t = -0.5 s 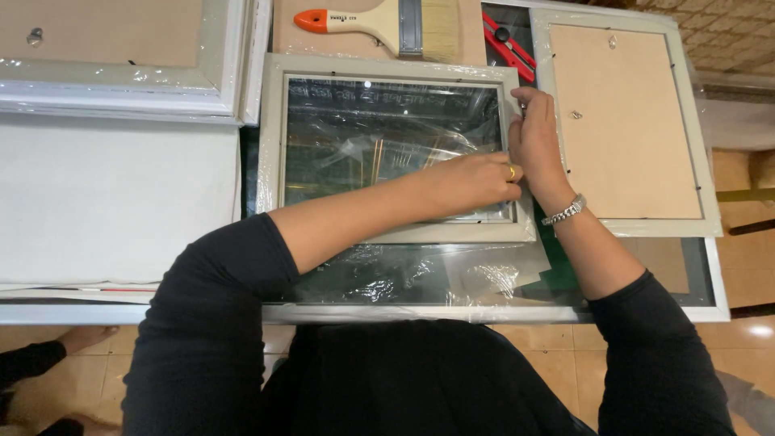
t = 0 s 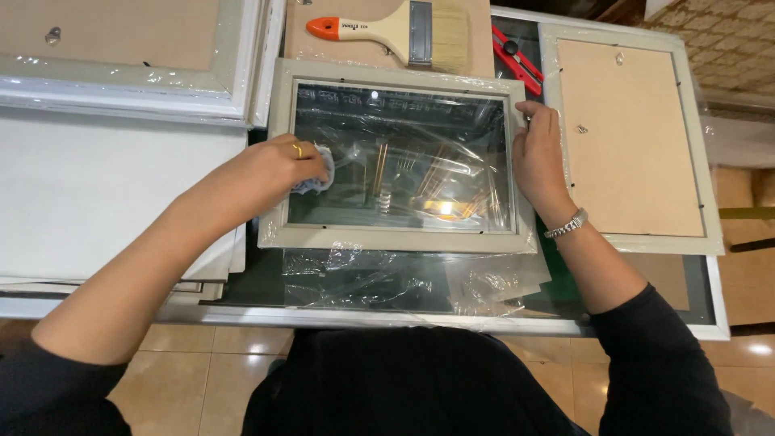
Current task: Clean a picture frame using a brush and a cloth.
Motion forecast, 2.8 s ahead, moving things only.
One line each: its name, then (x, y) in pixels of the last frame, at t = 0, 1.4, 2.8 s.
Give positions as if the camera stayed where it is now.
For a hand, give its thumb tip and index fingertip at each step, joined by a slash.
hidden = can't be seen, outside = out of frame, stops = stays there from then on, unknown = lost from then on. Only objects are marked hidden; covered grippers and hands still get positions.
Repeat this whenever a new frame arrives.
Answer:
small light blue cloth: (318, 171) (416, 139) hidden
left hand: (300, 177)/(324, 177) (408, 137)/(418, 143) (473, 124)/(473, 124)

